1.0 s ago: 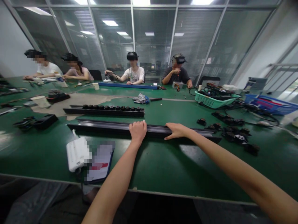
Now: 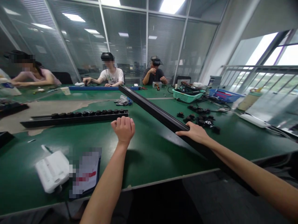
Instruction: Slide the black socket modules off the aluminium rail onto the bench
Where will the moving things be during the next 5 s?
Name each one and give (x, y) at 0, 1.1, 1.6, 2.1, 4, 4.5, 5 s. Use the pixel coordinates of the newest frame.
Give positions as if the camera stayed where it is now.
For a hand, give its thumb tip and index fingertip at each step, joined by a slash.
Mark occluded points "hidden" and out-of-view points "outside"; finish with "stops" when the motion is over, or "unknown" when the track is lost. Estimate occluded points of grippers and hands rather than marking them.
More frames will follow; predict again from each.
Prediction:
empty black aluminium rail: (170, 123) (203, 123) (213, 120) hidden hidden hidden hidden
aluminium rail with socket modules: (78, 119) (78, 119) (78, 119) (86, 117) (139, 129) stops
left hand: (132, 121)/(131, 123) (134, 120)/(133, 124) (137, 122)/(136, 127) (136, 124)/(135, 128) (135, 123)/(133, 124) stops
right hand: (177, 132)/(185, 128) (202, 127)/(215, 123) (182, 126)/(184, 122) (124, 120)/(128, 111) (176, 127)/(178, 119) stops

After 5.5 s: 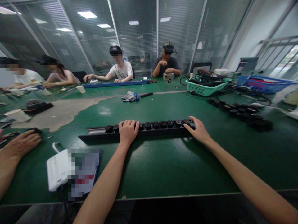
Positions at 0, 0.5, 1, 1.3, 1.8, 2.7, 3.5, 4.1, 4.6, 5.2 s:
black socket module: (186, 123) (186, 122) (187, 122) (189, 123) (189, 123) (192, 123) (194, 123) (196, 123) (198, 122) (200, 122)
right hand: (185, 124)/(187, 117) (185, 124)/(187, 119) (185, 124)/(187, 119) (187, 125)/(190, 120) (187, 124)/(190, 121) (188, 122)/(191, 121) (190, 122)/(192, 121) (192, 122)/(194, 121) (193, 122)/(196, 121) (196, 123)/(198, 121)

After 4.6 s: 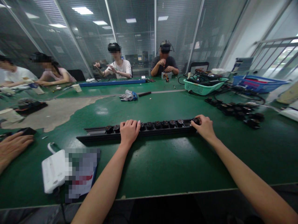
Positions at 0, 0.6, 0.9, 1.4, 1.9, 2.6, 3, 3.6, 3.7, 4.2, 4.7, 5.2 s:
black socket module: (197, 121) (198, 121) (199, 121) (206, 121) (206, 121) (208, 120) stops
right hand: (191, 121)/(194, 120) (194, 122)/(197, 120) (195, 122)/(198, 120) (202, 121)/(206, 119) (203, 121)/(207, 119) unknown

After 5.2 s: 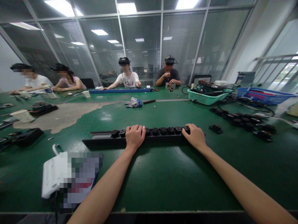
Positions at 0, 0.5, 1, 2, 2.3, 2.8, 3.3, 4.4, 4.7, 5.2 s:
black socket module: (187, 129) (187, 130) (188, 129) (192, 129) (194, 129) (195, 129) (197, 129) (202, 129) (204, 128) (206, 128)
right hand: (184, 129)/(185, 128) (184, 129)/(185, 129) (184, 129)/(186, 127) (188, 128)/(190, 128) (189, 129)/(191, 128) (191, 129)/(192, 128) (193, 129)/(195, 128) (197, 128)/(200, 127) (198, 128)/(201, 126) (201, 128)/(203, 126)

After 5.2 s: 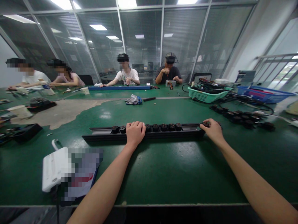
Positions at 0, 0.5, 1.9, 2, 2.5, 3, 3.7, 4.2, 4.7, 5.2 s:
black socket module: (206, 125) (212, 126) (211, 129) stops
right hand: (201, 125)/(203, 123) (206, 126)/(210, 125) (180, 129)/(180, 124) (179, 129)/(179, 123) (177, 127)/(178, 123) (177, 128)/(176, 124) (178, 128)/(178, 125) stops

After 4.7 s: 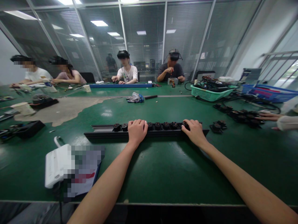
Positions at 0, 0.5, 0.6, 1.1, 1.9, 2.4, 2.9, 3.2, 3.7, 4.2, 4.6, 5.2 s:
black socket module: (185, 125) (186, 125) (186, 125) (186, 125) (187, 125) (188, 125) (188, 125) (189, 125) (189, 125) (190, 125) (191, 125) (193, 125)
right hand: (182, 126)/(182, 123) (183, 126)/(183, 123) (183, 126)/(183, 123) (183, 126)/(183, 123) (184, 126)/(184, 123) (185, 126)/(185, 123) (185, 126)/(185, 123) (186, 126)/(185, 123) (186, 126)/(186, 123) (187, 125)/(186, 123) (187, 125)/(187, 123) (190, 125)/(190, 123)

